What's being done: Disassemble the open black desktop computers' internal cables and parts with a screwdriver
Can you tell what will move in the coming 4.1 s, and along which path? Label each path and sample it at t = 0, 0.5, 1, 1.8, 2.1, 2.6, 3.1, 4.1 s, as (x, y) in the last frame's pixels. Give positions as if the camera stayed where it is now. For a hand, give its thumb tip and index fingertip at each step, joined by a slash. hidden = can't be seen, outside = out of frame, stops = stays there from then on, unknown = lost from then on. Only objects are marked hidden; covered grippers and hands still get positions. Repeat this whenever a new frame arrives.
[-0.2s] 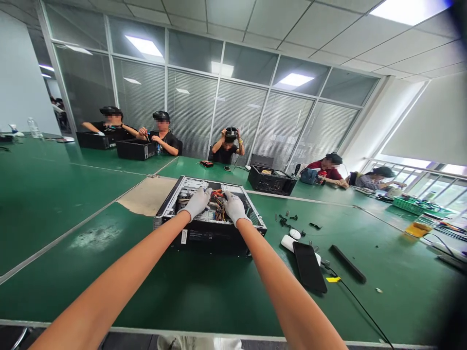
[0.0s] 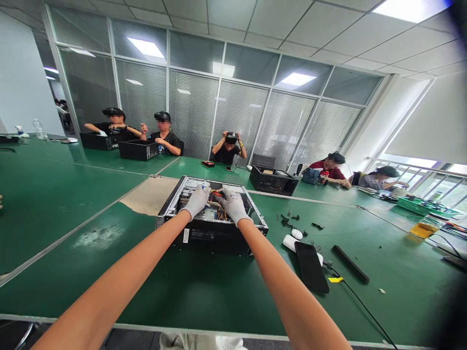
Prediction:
left hand: (209, 188)/(207, 191) (211, 198)/(213, 186) (210, 203)/(207, 190) (212, 205)/(209, 197) (213, 205)/(209, 196) (216, 202)/(211, 193) (216, 204)/(211, 197) (212, 204)/(210, 194)

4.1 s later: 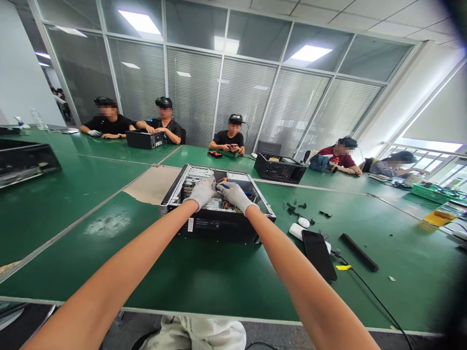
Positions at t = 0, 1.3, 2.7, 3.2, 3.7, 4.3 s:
open black desktop computer case with white label: (217, 204) (217, 204) (217, 204) (219, 206) (220, 191) (221, 179)
bundle of orange, red and yellow power cables: (220, 190) (219, 189) (224, 192) (222, 168) stops
left hand: (216, 193)/(214, 183) (216, 187)/(216, 176) (218, 185)/(218, 177) (214, 197)/(208, 197) unknown
right hand: (217, 185)/(216, 190) (224, 190)/(217, 185) (231, 187)/(228, 183) (236, 199)/(237, 208) (233, 184)/(235, 192) (232, 174)/(232, 173)

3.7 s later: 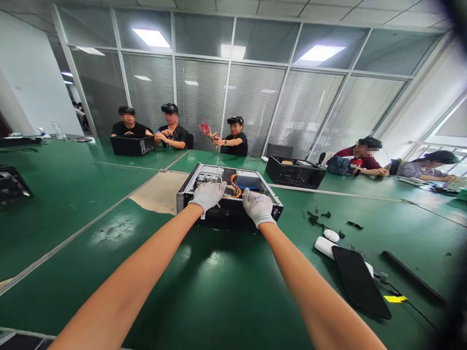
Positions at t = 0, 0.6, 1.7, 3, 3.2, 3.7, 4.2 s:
open black desktop computer case with white label: (230, 198) (231, 184) stops
right hand: (245, 191)/(248, 200) (243, 179)/(243, 178) (232, 192)/(236, 179) (228, 227)/(226, 230) (230, 225)/(229, 228) (229, 226)/(226, 227) (227, 229)/(222, 228)

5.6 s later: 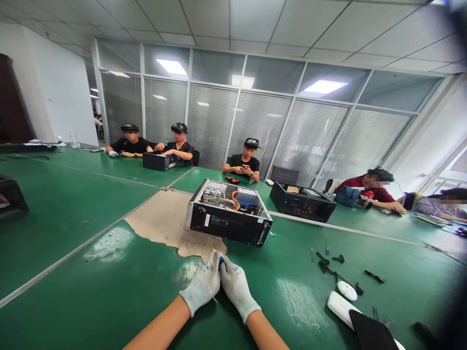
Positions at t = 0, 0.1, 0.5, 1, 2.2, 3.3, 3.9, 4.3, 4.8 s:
left hand: (213, 269)/(220, 252) (214, 268)/(221, 252) (213, 268)/(221, 254) (212, 268)/(219, 257) (215, 266)/(219, 263) stops
right hand: (223, 261)/(217, 264) (222, 261)/(217, 265) (223, 265)/(218, 266) (221, 263)/(218, 266) (221, 270)/(215, 270) (220, 270)/(216, 272) (220, 270)/(218, 275) stops

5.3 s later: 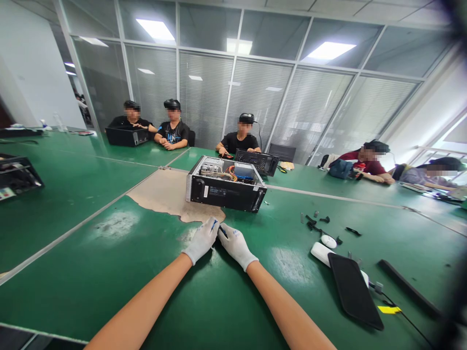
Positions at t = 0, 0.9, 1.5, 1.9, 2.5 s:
blue and black screwdriver: (222, 230) (222, 230) (222, 230) (221, 233) (211, 229)
right hand: (219, 230)/(217, 234) (219, 230)/(217, 234) (219, 230)/(216, 233) (217, 233)/(217, 239) (227, 178)/(228, 178)

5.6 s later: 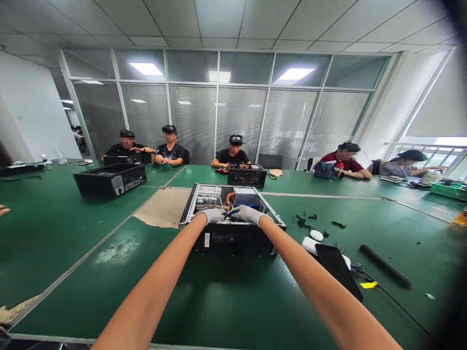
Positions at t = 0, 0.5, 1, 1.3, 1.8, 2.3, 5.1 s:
blue and black screwdriver: (231, 213) (231, 214) (232, 210) (234, 205) (236, 202) (233, 203) (250, 195)
right hand: (233, 215)/(228, 216) (232, 218)/(227, 218) (233, 215)/(227, 215) (233, 208)/(226, 208) (233, 206)/(230, 203) (231, 207)/(228, 199) (248, 198)/(249, 195)

